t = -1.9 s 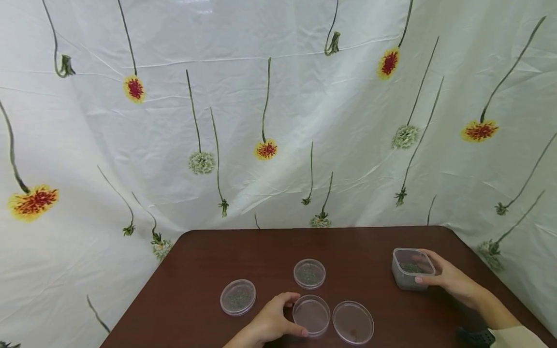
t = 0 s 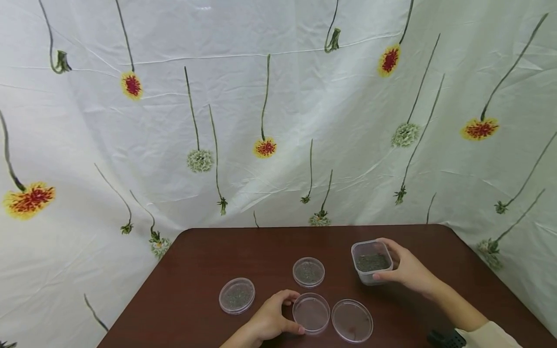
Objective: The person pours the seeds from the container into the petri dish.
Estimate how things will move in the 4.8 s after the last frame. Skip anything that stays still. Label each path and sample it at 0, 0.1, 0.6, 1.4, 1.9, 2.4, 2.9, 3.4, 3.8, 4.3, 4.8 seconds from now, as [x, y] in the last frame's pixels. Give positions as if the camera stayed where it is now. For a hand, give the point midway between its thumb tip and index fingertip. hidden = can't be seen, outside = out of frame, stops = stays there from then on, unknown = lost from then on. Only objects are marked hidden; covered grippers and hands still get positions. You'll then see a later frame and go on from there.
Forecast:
clear square plastic container of seeds: [372, 262] [368, 261] [356, 259] [339, 262] [330, 267] [321, 276] [319, 281] stops
right hand: [363, 254] [359, 255] [347, 254] [329, 260] [321, 266] [312, 274] [309, 279] [309, 282] stops

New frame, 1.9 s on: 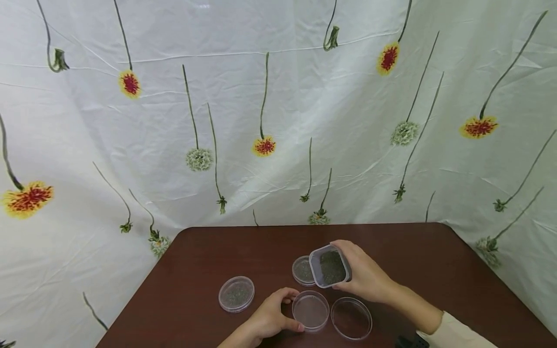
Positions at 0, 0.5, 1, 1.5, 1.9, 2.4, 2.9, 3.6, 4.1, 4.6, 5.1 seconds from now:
clear square plastic container of seeds: [329, 266] [320, 275] [318, 280] [317, 280] [316, 282] [316, 283] [315, 283] [314, 283] [313, 282] [314, 282] [317, 279]
right hand: [320, 264] [311, 272] [308, 278] [308, 280] [309, 281] [308, 283] [307, 283] [306, 283] [306, 284] [305, 282] [308, 277]

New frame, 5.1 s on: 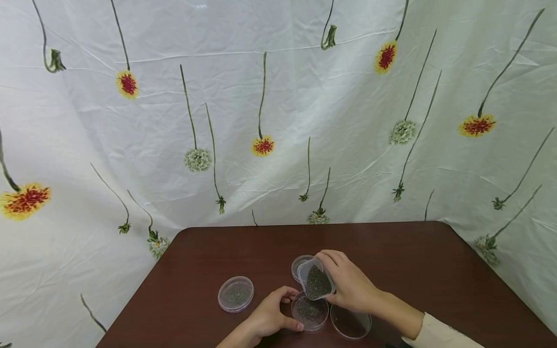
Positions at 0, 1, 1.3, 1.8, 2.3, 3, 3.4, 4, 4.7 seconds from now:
clear square plastic container of seeds: [316, 278] [319, 271] [320, 271] [321, 270] [328, 269] [361, 264] [375, 263] [387, 266] [387, 266]
right hand: [308, 277] [309, 272] [309, 270] [313, 263] [320, 262] [352, 257] [366, 256] [378, 260] [377, 261]

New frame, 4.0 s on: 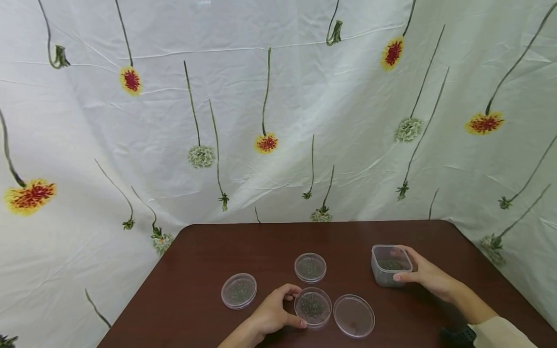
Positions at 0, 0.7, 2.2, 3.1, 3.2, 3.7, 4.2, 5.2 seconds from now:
right hand: [382, 258] [380, 259] [384, 243] [357, 250] [355, 254] [345, 278] [347, 305] [338, 314]

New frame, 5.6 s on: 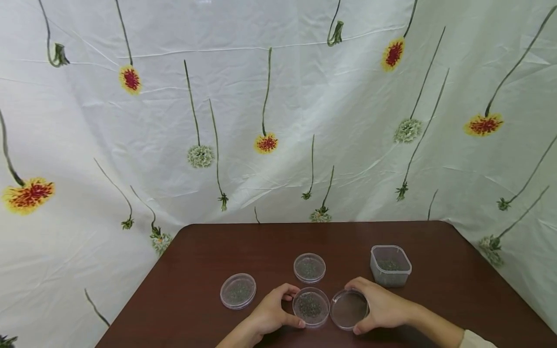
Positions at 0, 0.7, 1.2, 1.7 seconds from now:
clear round petri dish lid: [349, 309] [335, 297] [315, 301] [312, 304]
right hand: [337, 308] [319, 293] [304, 296] [302, 301]

